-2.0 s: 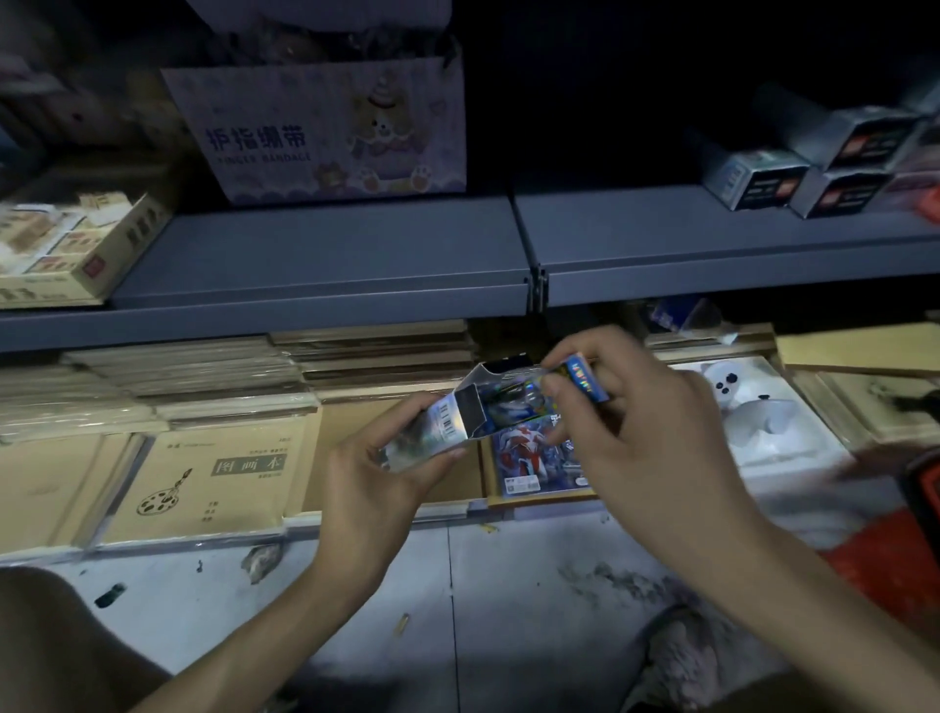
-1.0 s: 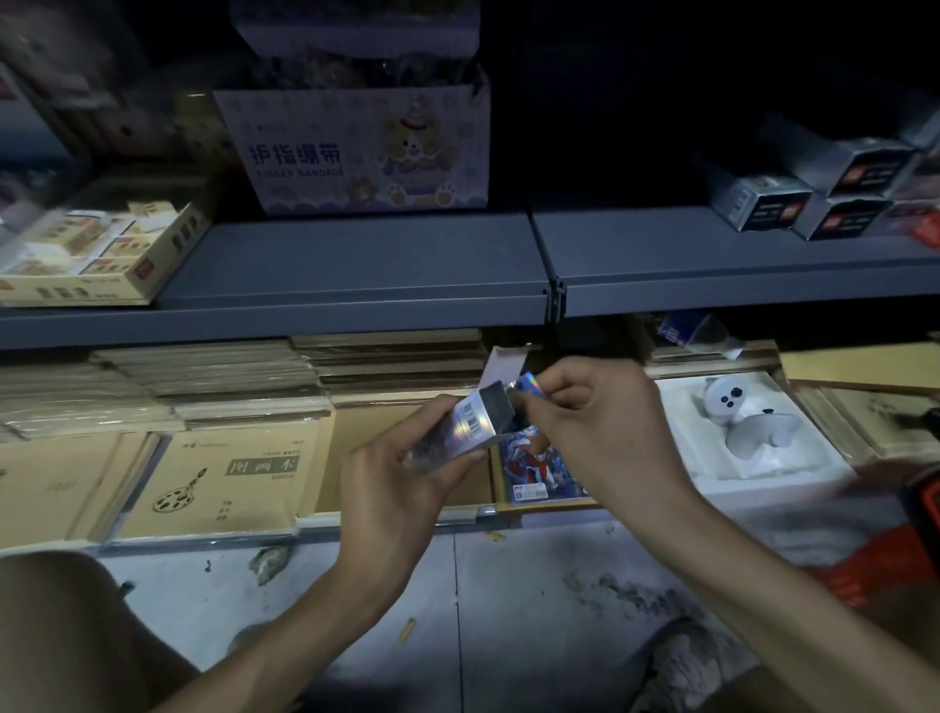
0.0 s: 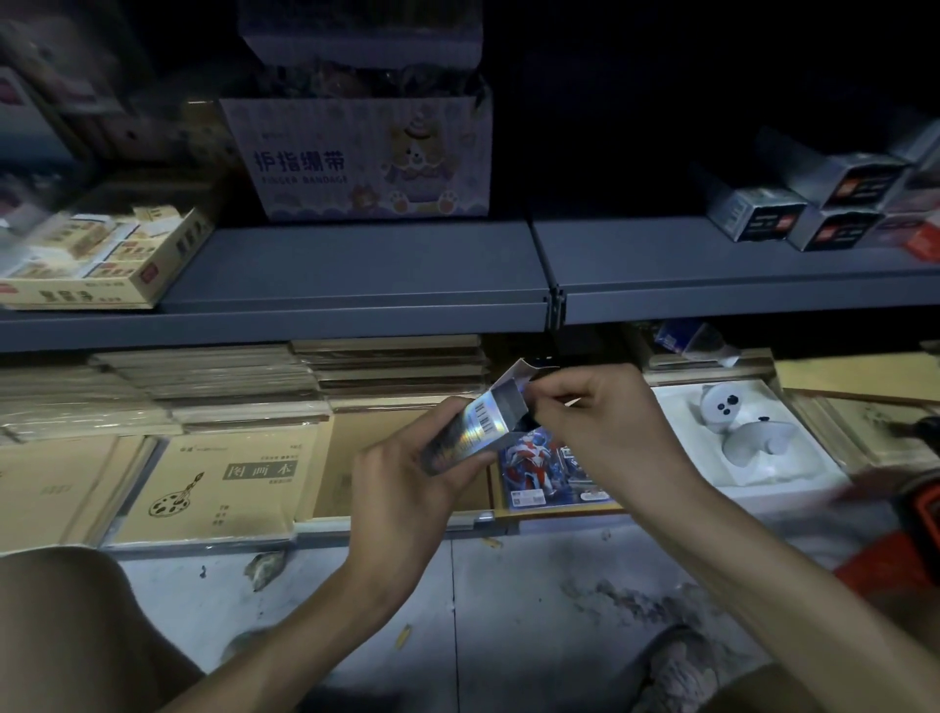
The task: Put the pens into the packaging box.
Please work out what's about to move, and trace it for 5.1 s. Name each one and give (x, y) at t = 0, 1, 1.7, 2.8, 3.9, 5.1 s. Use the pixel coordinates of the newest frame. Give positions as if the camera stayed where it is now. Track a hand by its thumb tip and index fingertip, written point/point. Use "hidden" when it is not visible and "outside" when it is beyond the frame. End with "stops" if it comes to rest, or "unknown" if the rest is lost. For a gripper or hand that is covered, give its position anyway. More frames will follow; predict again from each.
holographic blue and silver pen refill box: (474, 426) (486, 387) (510, 456) (523, 474) (503, 402) (487, 412)
left hand: (494, 464)/(476, 403) (509, 414)/(490, 370) (511, 426)/(490, 354) (540, 444)/(547, 396) (543, 436)/(522, 359) (534, 431)/(516, 390)
right hand: (534, 394)/(508, 390) (537, 389)/(500, 370) (538, 380)/(513, 348) (585, 344)/(568, 317) (500, 354)/(489, 307) (507, 377)/(475, 327)

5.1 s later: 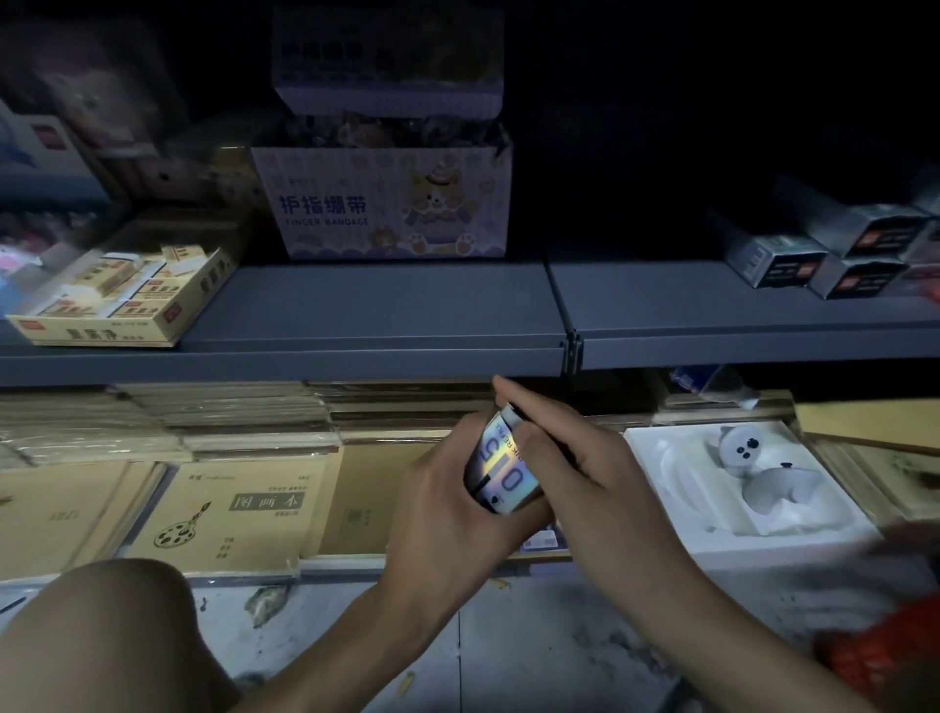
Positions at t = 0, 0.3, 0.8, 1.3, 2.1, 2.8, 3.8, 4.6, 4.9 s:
holographic blue and silver pen refill box: (502, 465) (502, 463) (493, 480) (516, 484) (508, 488) (501, 492) (398, 532) (398, 552) (495, 575)
left hand: (551, 486)/(533, 442) (547, 491)/(529, 458) (563, 480)/(537, 417) (556, 520)/(548, 415) unknown
right hand: (524, 428)/(492, 376) (532, 424)/(501, 372) (524, 408)/(493, 368) (502, 482)/(504, 420) unknown

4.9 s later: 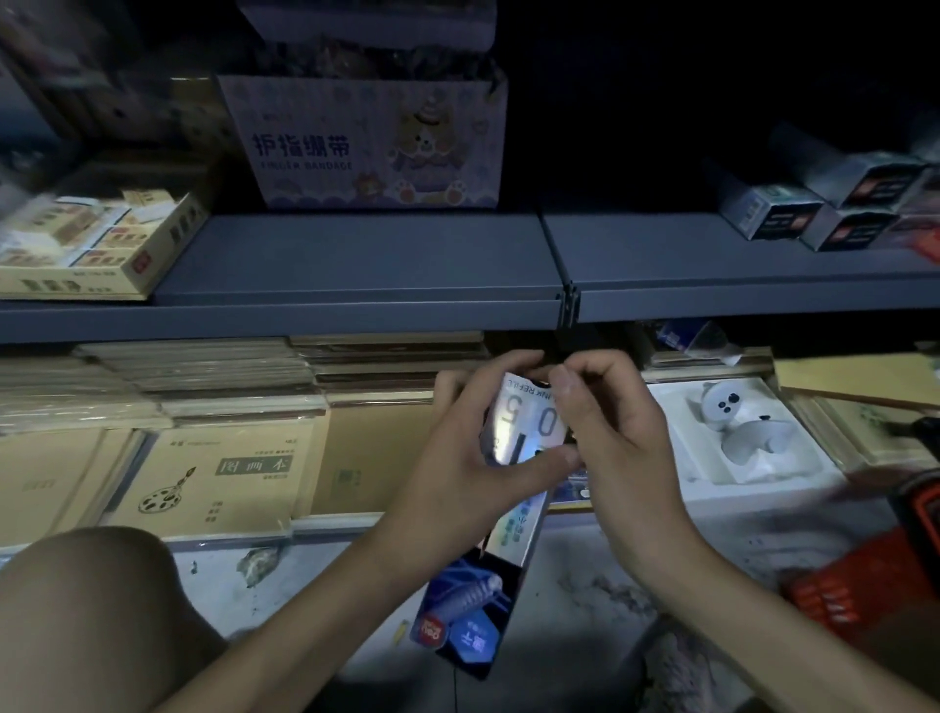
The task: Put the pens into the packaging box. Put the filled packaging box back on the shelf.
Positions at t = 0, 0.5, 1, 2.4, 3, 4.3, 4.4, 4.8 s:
holographic blue and silver pen refill box: (496, 522) (539, 502) (522, 437) (650, 331) (700, 324) (894, 242) (909, 244) (929, 194)
left hand: (569, 454)/(536, 351) (528, 388)/(530, 365) (492, 336)/(485, 326) (554, 331)/(571, 335) (655, 385)/(642, 362) (803, 177)/(781, 186) (838, 205)/(798, 216) (930, 176)/(880, 197)
right hand: (558, 378)/(552, 379) (559, 371)/(544, 360) (525, 404)/(539, 335) (787, 295)/(740, 291) (783, 258)/(758, 250) outside/(933, 279) outside outside

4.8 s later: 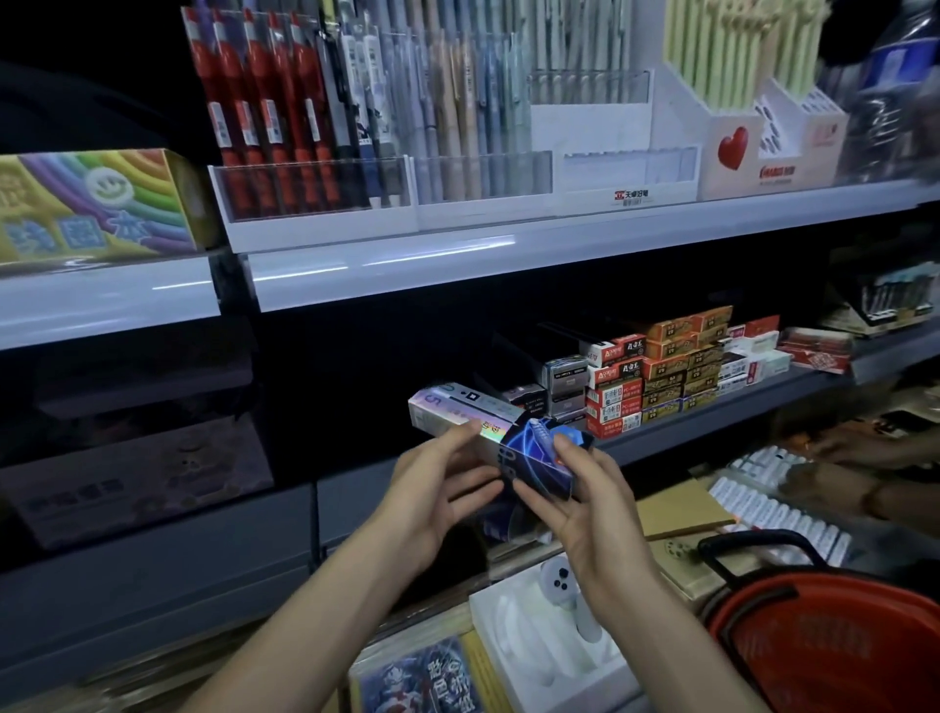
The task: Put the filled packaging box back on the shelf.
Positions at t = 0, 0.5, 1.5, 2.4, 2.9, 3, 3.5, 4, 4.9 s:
holographic blue and silver pen refill box: (496, 434) (516, 394) (517, 378) (411, 421) (495, 380) (506, 378) (523, 379) stops
left hand: (485, 427)/(485, 435) (492, 371)/(505, 382) (514, 398)/(494, 370) (325, 380)/(354, 388) (491, 392)/(508, 396) (512, 390)/(523, 398) (517, 370)/(519, 388) (529, 396)/(506, 392) (518, 393)/(491, 386)
right hand: (552, 443)/(551, 441) (523, 409)/(541, 399) (551, 389)/(539, 384) (458, 447)/(491, 403) (493, 420)/(540, 392) (503, 409)/(546, 389) (554, 397)/(566, 379) (558, 381)/(570, 352) (563, 392)/(565, 367)

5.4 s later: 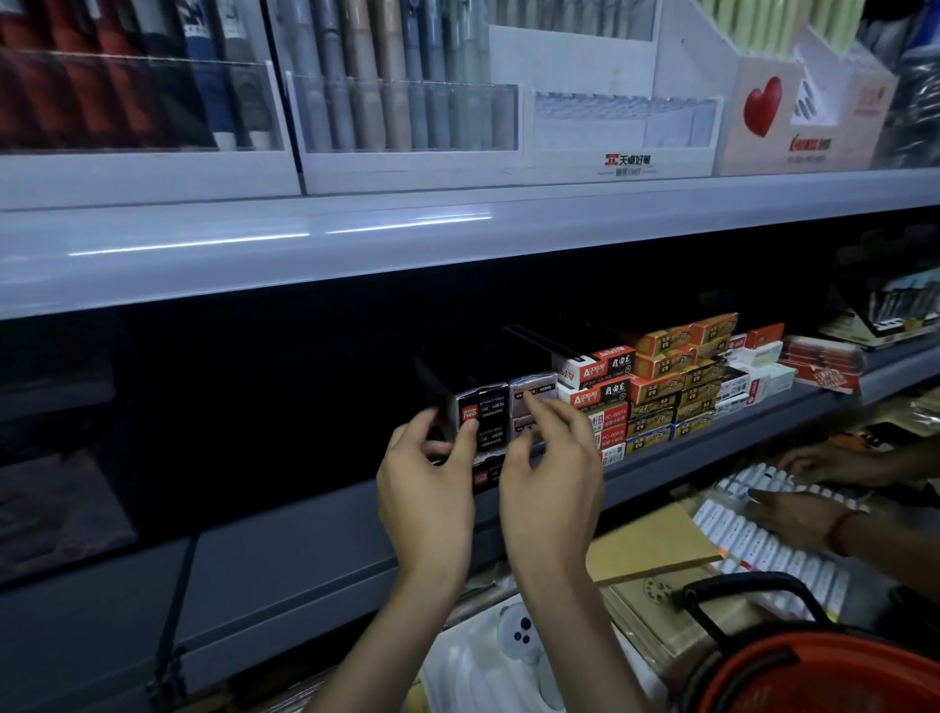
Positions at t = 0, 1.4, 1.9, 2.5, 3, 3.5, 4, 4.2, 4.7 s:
left hand: (467, 412)/(431, 397) (419, 487)/(413, 441) (392, 503)/(390, 447) (460, 459)/(441, 405) (473, 460)/(444, 441) (467, 456)/(445, 437) (462, 449)/(442, 400) (462, 454)/(444, 400) (460, 459)/(451, 402)
right hand: (529, 431)/(531, 391) (453, 474)/(468, 429) (508, 462)/(519, 417) (523, 453)/(530, 389) (533, 453)/(540, 421) (529, 453)/(531, 420) (516, 457)/(514, 397) (520, 461)/(520, 400) (539, 469)/(537, 402)

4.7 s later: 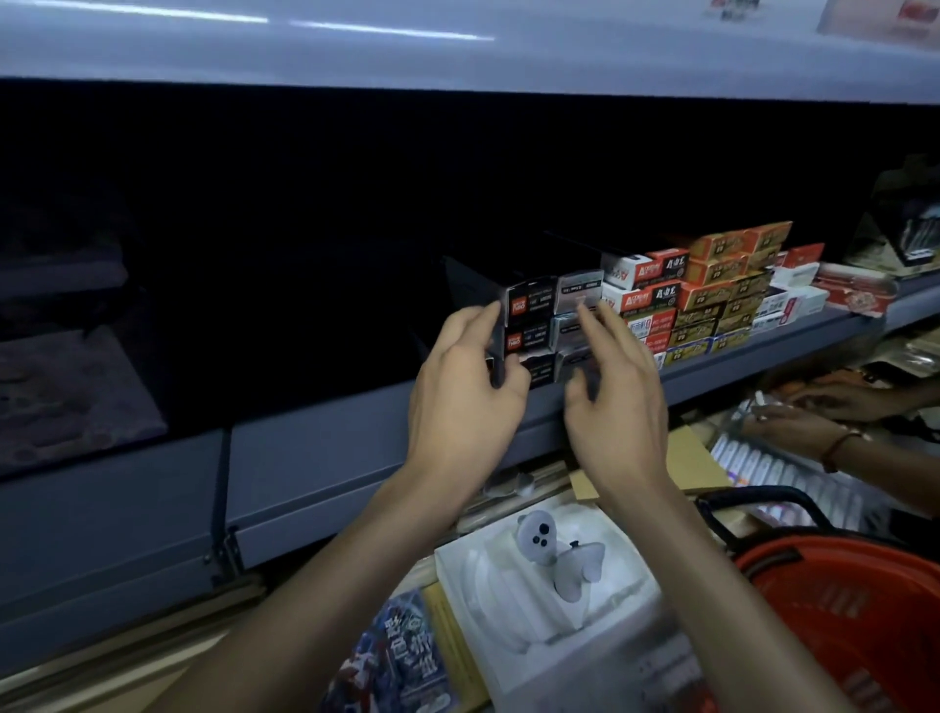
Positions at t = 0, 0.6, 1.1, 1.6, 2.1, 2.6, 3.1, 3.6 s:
left hand: (513, 353)/(501, 295) (528, 310)/(486, 303) (516, 303)/(492, 298) (521, 310)/(495, 291) (511, 309)/(491, 290) (517, 310)/(498, 291) (521, 316)/(505, 294) (522, 335)/(500, 301)
right hand: (586, 370)/(588, 301) (598, 298)/(608, 264) (560, 313)/(576, 274) (563, 316)/(575, 279) (560, 328)/(558, 284) (565, 326)/(559, 280) (571, 322)/(563, 278) (575, 329)/(566, 277)

